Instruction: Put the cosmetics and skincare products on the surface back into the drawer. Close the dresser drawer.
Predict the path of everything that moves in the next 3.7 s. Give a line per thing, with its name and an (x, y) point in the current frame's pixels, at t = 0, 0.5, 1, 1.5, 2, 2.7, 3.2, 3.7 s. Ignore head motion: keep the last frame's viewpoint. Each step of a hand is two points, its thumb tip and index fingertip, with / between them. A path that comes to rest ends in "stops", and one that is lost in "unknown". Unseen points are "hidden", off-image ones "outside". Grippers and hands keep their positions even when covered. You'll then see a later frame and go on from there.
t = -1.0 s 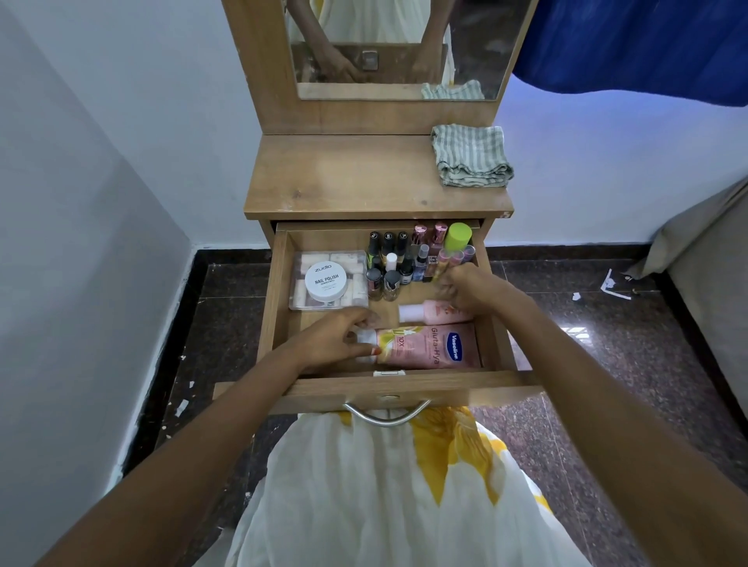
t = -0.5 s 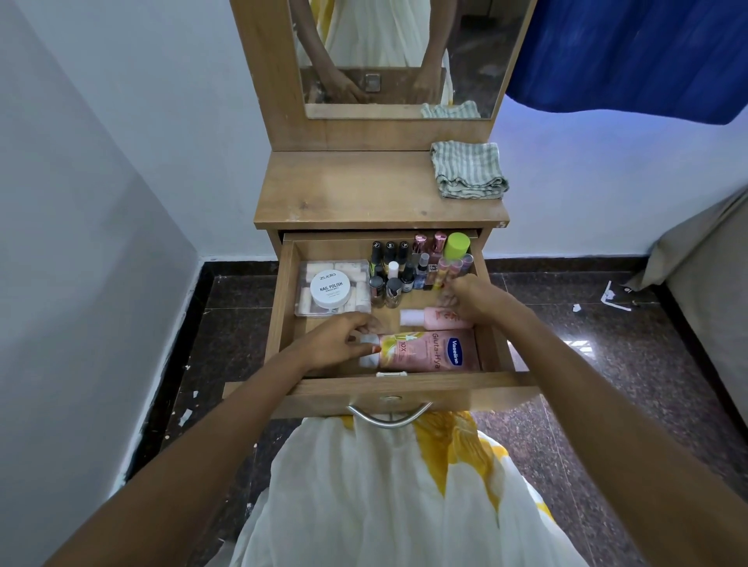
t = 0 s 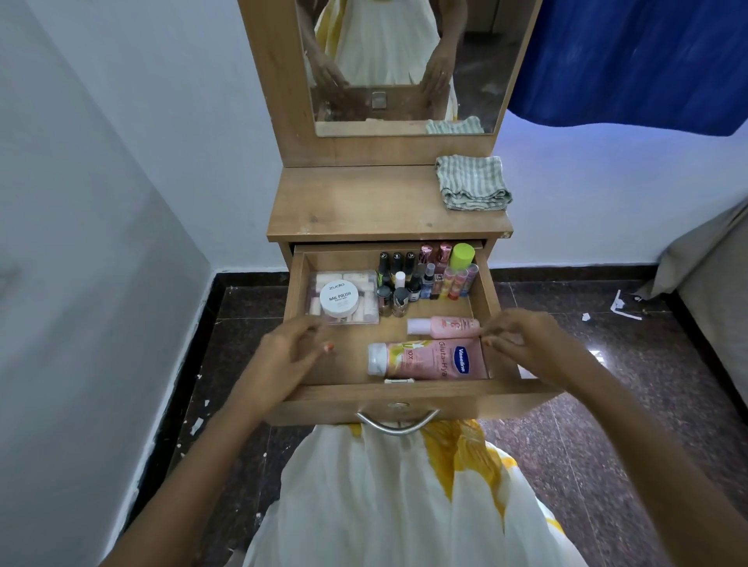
wooden dresser drawer with metal handle: (397, 401) (397, 401) (396, 395) (393, 359) (393, 324) (391, 283) (389, 267) (388, 258)
left hand: (327, 344)/(328, 321) (276, 390)/(264, 360) (279, 393)/(278, 370) (285, 353)/(268, 329) (285, 312)/(260, 294) (294, 264)/(287, 266) (298, 252)/(287, 240) (293, 245)/(291, 242)
right hand: (486, 337)/(476, 326) (517, 401)/(521, 364) (517, 395)/(517, 370) (505, 356)/(511, 325) (491, 315)/(516, 285) (483, 268)/(521, 249) (478, 247)/(492, 241) (486, 239)/(487, 248)

